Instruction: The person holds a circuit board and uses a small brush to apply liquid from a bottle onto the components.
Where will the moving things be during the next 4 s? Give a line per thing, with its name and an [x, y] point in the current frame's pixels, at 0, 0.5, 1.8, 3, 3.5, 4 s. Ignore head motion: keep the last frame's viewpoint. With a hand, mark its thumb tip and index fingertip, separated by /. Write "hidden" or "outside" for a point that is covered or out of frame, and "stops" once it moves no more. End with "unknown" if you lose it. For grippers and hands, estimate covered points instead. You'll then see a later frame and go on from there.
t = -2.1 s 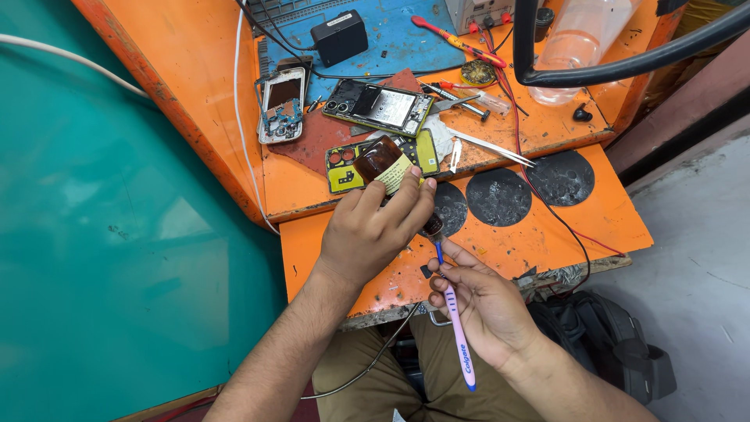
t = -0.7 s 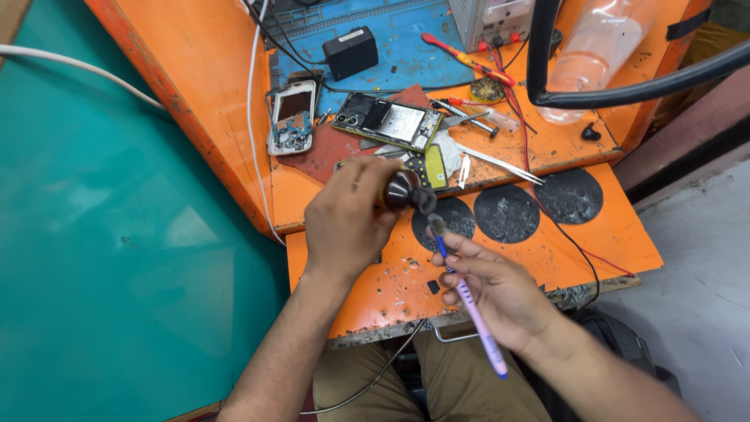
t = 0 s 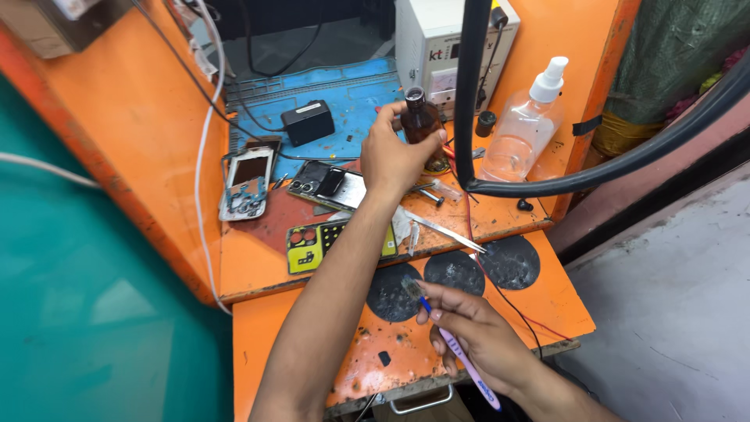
brown glass bottle with yellow label: [421, 124] [509, 174] [452, 192] stops
pink and blue toothbrush: [451, 341] [473, 363] [336, 246] [336, 240] [337, 225] [314, 228]
small blue circuit board: hidden [315, 320] [332, 254] [335, 250] [319, 235] [302, 241]
left hand: [444, 134]/[408, 106] [523, 204]/[508, 164] [317, 228]/[353, 224] [321, 224]/[349, 212] [304, 226]/[326, 196] [295, 232]/[299, 190]
right hand: [435, 313]/[416, 287] [453, 338]/[427, 311] [351, 255]/[340, 238] [348, 255]/[337, 240] [347, 234]/[341, 218] [326, 236]/[321, 221]

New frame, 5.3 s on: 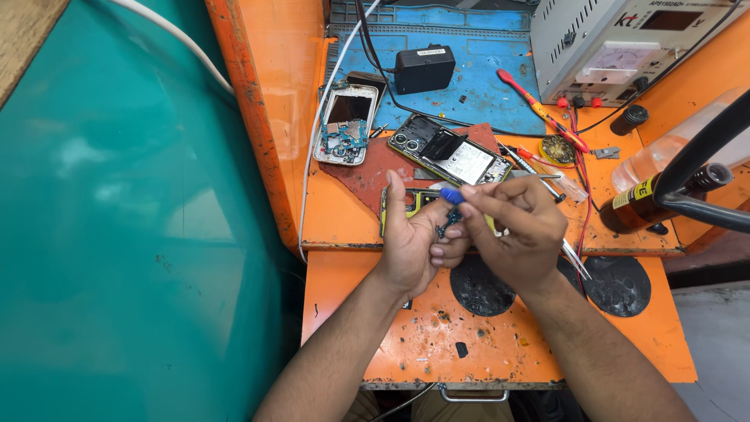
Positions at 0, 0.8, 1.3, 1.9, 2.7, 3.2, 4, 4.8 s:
pink and blue toothbrush: [455, 196] [461, 205] [450, 225] [455, 226] [460, 214] [444, 233] [462, 219] [527, 228]
small blue circuit board: [449, 222] [445, 223] [441, 231] [443, 234] [445, 229] [447, 226] [451, 235] [460, 236]
left hand: [382, 172]/[489, 189] [369, 177]/[493, 184] [374, 176]/[497, 186] [381, 179]/[500, 199] [378, 173]/[499, 189] [380, 180]/[494, 200] [387, 185]/[508, 191] [398, 176]/[511, 194]
right hand: [460, 213]/[464, 196] [471, 211]/[476, 199] [467, 224]/[471, 208] [464, 244]/[466, 226] [473, 219]/[480, 202] [468, 226]/[474, 210] [465, 244]/[467, 223] [490, 227]/[488, 205]

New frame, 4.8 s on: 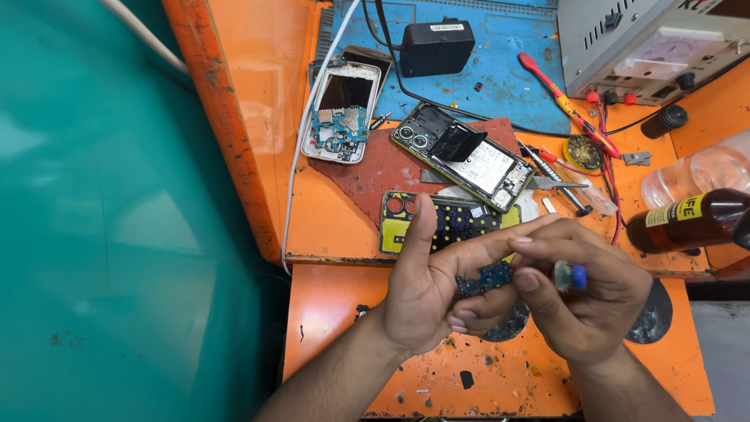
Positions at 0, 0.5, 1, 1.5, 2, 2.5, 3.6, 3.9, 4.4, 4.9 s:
pink and blue toothbrush: [574, 277] [573, 268] [603, 253] [582, 260] [515, 272] [512, 253] [513, 262] [500, 278] [620, 310] [611, 353]
small blue circuit board: [485, 279] [483, 274] [514, 257] [507, 240] [503, 239] [502, 233] [501, 240] [499, 242] [511, 285] [519, 316]
left hand: [409, 198]/[549, 225] [407, 195]/[546, 215] [493, 236]/[526, 212] [486, 239]/[500, 225] [481, 240]/[494, 233] [478, 234]/[494, 227] [478, 238]/[493, 233] [478, 240]/[495, 237] [495, 278]/[505, 277] [500, 328]/[504, 315]
right hand: [523, 269]/[523, 240] [520, 263]/[520, 240] [542, 247]/[541, 241] [649, 271]/[633, 228] [527, 284]/[538, 260] [533, 263]/[537, 247] [524, 274]/[528, 261] [523, 281]/[528, 265] [646, 329]/[656, 285] [537, 310]/[569, 299]

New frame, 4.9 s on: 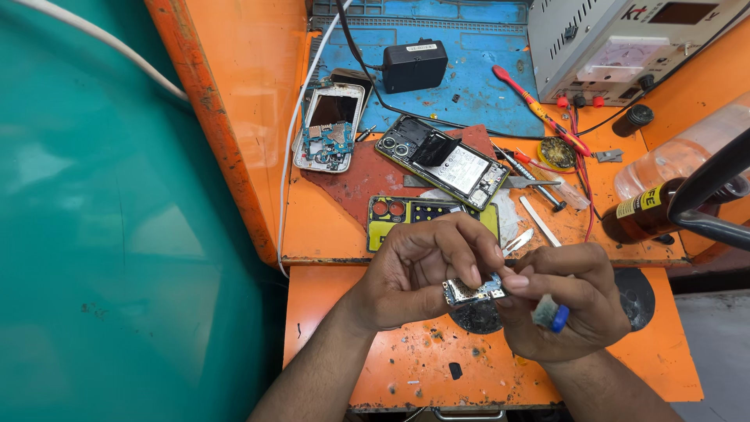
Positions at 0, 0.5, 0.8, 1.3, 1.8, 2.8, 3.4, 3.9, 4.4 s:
pink and blue toothbrush: [555, 316] [577, 328] [546, 279] [506, 256] [499, 254] [491, 247] [503, 235] [496, 229] [484, 224]
small blue circuit board: [475, 290] [491, 305] [480, 267] [482, 266] [473, 262] [470, 258] [478, 257] [476, 252] [465, 242]
left hand: [454, 297]/[458, 287] [463, 340]/[475, 298] [473, 310]/[469, 237] [478, 306]/[473, 233] [472, 299]/[466, 230] [471, 292]/[468, 223] [476, 294]/[471, 225] [476, 288]/[473, 222] [466, 274]/[466, 208]
right hand: [495, 286]/[519, 273] [519, 289]/[534, 281] [592, 299]/[568, 229] [527, 266]/[535, 245] [511, 268]/[521, 247] [508, 257]/[515, 244] [516, 253]/[523, 240] [514, 249]/[514, 235] [500, 245]/[497, 233]

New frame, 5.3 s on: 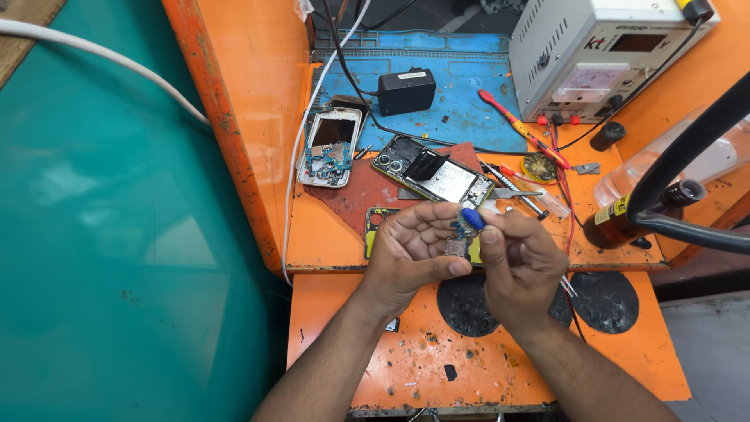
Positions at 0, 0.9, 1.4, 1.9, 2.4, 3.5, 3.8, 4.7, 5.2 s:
pink and blue toothbrush: [472, 218] [466, 222] [476, 215] [515, 218] [512, 223] [552, 299] stops
small blue circuit board: [458, 239] [451, 235] [461, 236] [452, 247] [456, 285] [469, 297] [471, 300] [470, 294] [469, 290]
left hand: [460, 267]/[457, 213] [454, 255]/[449, 208] [462, 262]/[460, 210] [429, 254]/[458, 223] [423, 300]/[450, 271] [443, 323]/[457, 290] [449, 328]/[458, 295] [443, 311]/[450, 288] [439, 293]/[444, 284]
right hand: [489, 234]/[485, 221] [488, 235]/[484, 225] [492, 230]/[488, 219] [519, 233]/[513, 223] [527, 238]/[523, 223] [501, 291]/[510, 264] [515, 304]/[513, 265] [505, 294]/[505, 267] [501, 292]/[503, 271]

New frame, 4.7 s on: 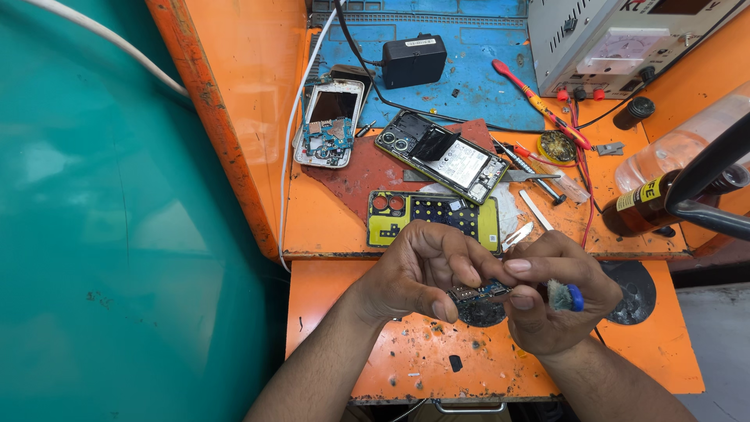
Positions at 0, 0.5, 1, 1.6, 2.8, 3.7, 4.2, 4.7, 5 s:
pink and blue toothbrush: [571, 297] [574, 299] [570, 287] [551, 284] outside outside [703, 314] [468, 216] [470, 223]
small blue circuit board: [479, 293] [478, 288] [478, 280] [447, 228] [421, 207] [434, 203] [431, 204] [448, 229] [460, 242]
left hand: [449, 312]/[456, 286] [444, 291]/[450, 281] [444, 280]/[450, 276] [424, 239]/[438, 213] [395, 217]/[407, 199] [416, 228]/[439, 165] [424, 237]/[434, 174] [438, 257]/[448, 202] [445, 272]/[460, 215]
right hand: [518, 294]/[519, 263] [515, 292]/[517, 266] [514, 285]/[519, 265] [587, 305]/[558, 251] outside outside [689, 306]/[706, 298] [487, 229]/[494, 212] [487, 236]/[496, 220]

